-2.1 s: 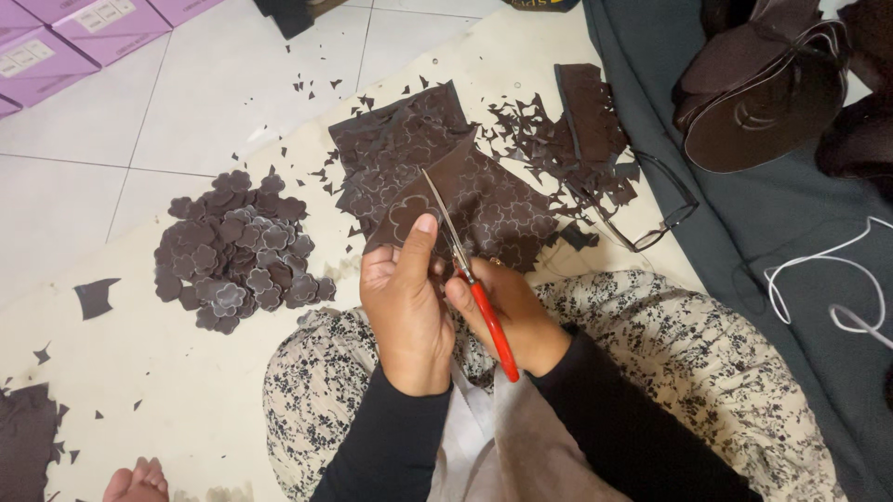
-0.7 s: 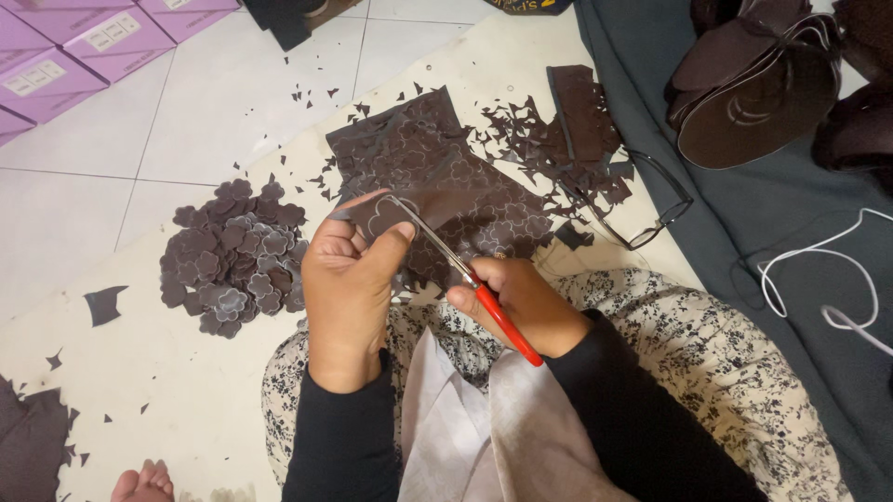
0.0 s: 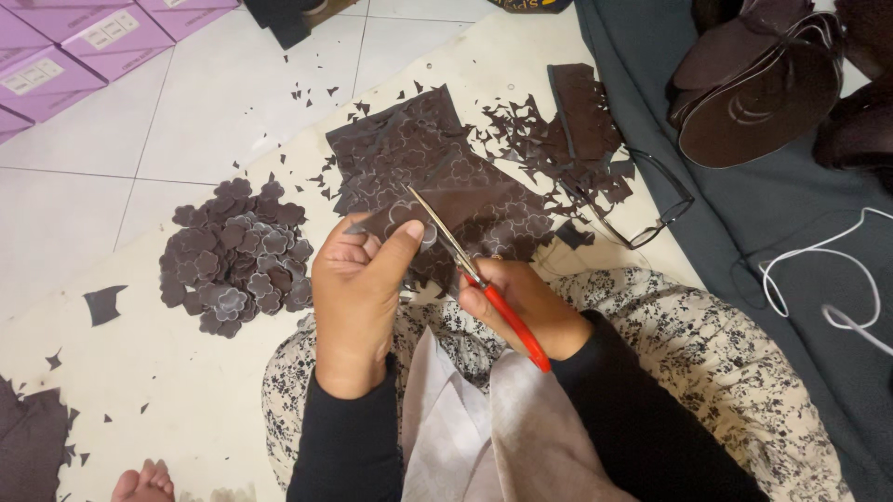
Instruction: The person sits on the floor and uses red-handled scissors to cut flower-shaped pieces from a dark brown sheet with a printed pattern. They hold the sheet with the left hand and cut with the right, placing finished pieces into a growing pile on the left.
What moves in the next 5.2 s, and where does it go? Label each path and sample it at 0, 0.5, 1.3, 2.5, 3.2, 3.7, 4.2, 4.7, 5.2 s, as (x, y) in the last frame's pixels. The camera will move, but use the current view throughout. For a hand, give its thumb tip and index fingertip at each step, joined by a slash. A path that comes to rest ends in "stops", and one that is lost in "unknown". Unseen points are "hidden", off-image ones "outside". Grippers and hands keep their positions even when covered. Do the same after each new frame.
small brown piece with flower outline: (406, 223) (420, 216) (415, 233) (435, 198) (417, 214) (402, 205) (423, 203) (409, 203) (406, 210)
left hand: (409, 231)/(404, 213) (422, 224)/(412, 231) (417, 225)/(421, 222) (434, 225)/(430, 207) (429, 223)/(428, 209) (409, 213)/(409, 207) (427, 217)/(427, 223) (414, 213)/(416, 212) (416, 216)/(416, 211)
right hand: (461, 298)/(474, 307) (451, 284)/(468, 301) (454, 299)/(471, 305) (462, 269)/(453, 268) (458, 283)/(481, 297) (456, 287)/(476, 303) (455, 282)/(461, 292) (457, 286)/(468, 294) (456, 296)/(465, 298)

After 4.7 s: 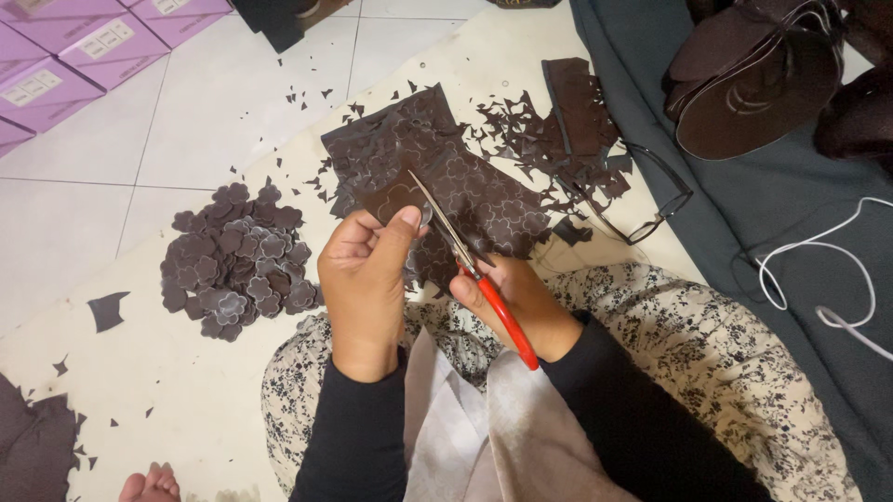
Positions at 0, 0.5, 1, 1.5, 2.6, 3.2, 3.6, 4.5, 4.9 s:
small brown piece with flower outline: (402, 205) (399, 212) (424, 216) (404, 216) (405, 204) (415, 206) (398, 210) (395, 217) (404, 223)
left hand: (406, 215)/(409, 213) (409, 218)/(410, 212) (432, 224)/(432, 214) (404, 218)/(412, 209) (417, 220)/(426, 223) (424, 226)/(432, 223) (400, 216)/(399, 225) (400, 222)/(408, 228) (411, 228)/(415, 235)

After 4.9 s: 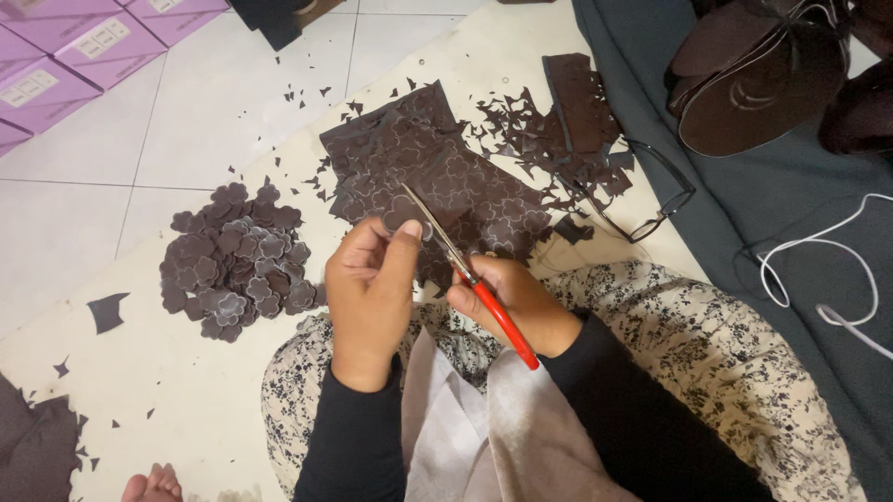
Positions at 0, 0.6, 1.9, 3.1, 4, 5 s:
left hand: (410, 228)/(415, 234) (406, 227)/(403, 212) (402, 227)/(394, 225) (419, 222)/(420, 216) stops

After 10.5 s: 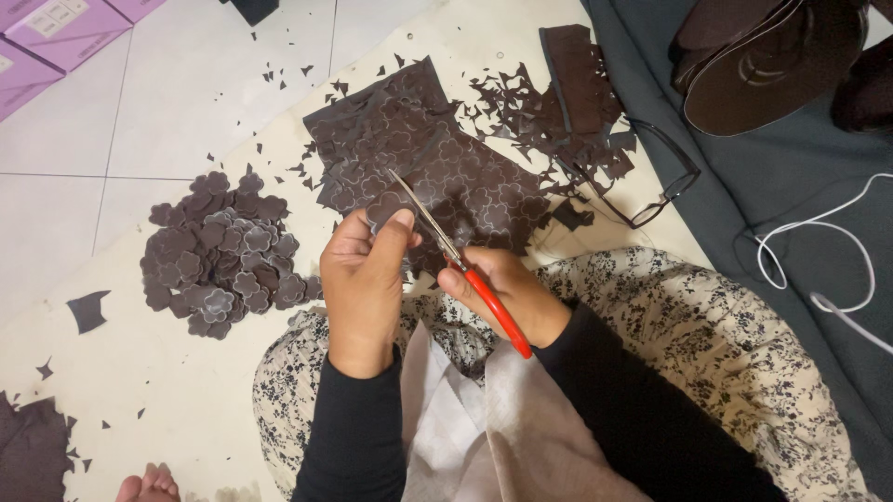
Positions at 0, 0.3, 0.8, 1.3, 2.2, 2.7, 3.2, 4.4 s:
small brown piece with flower outline: (393, 208) (391, 208) (394, 215) (407, 216) (401, 219) (403, 214) (392, 222) (418, 217)
left hand: (403, 219)/(409, 215) (398, 219)/(407, 215) (406, 223)/(415, 224) (419, 224)/(427, 223) (414, 232)/(417, 228) (410, 227)/(418, 221) (400, 229)/(408, 228) (416, 214)/(415, 222)
right hand: (441, 277)/(465, 293) (439, 282)/(452, 290) (444, 288)/(456, 294) (452, 297)/(465, 302) (448, 297)/(461, 299) (451, 295)/(461, 297) (452, 303)/(470, 306) (444, 278)/(451, 285)

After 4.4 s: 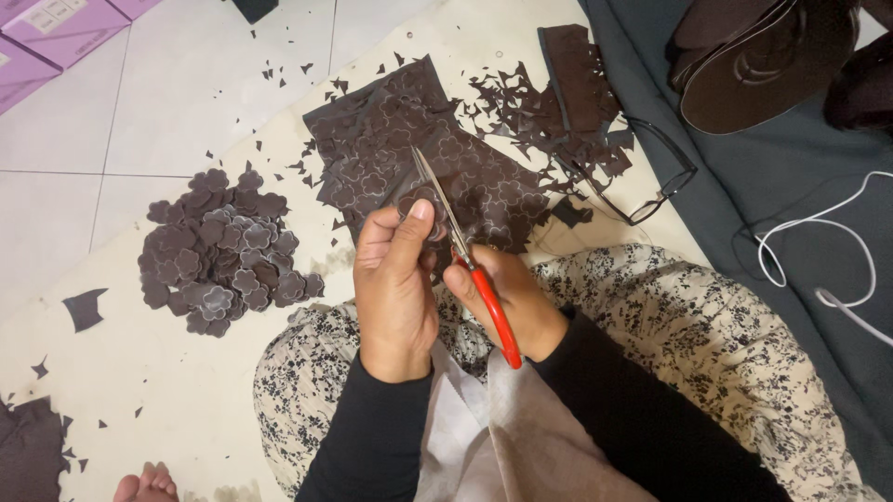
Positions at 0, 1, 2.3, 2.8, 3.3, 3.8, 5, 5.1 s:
small brown piece with flower outline: (420, 212) (396, 220) (392, 215) (392, 215) (394, 216) (394, 217) (389, 215) (398, 216)
left hand: (418, 209)/(417, 218) (400, 219)/(399, 218) (398, 215)/(398, 210) (396, 215)/(401, 207) (400, 219)/(403, 213) (401, 220)/(403, 212) (396, 218)/(394, 204) (405, 218)/(403, 209)
right hand: (445, 272)/(452, 281) (444, 292)/(457, 291) (439, 284)/(458, 294) (440, 287)/(458, 290) (444, 293)/(460, 294) (447, 297)/(464, 300) (451, 291)/(464, 294) (449, 292)/(465, 291)

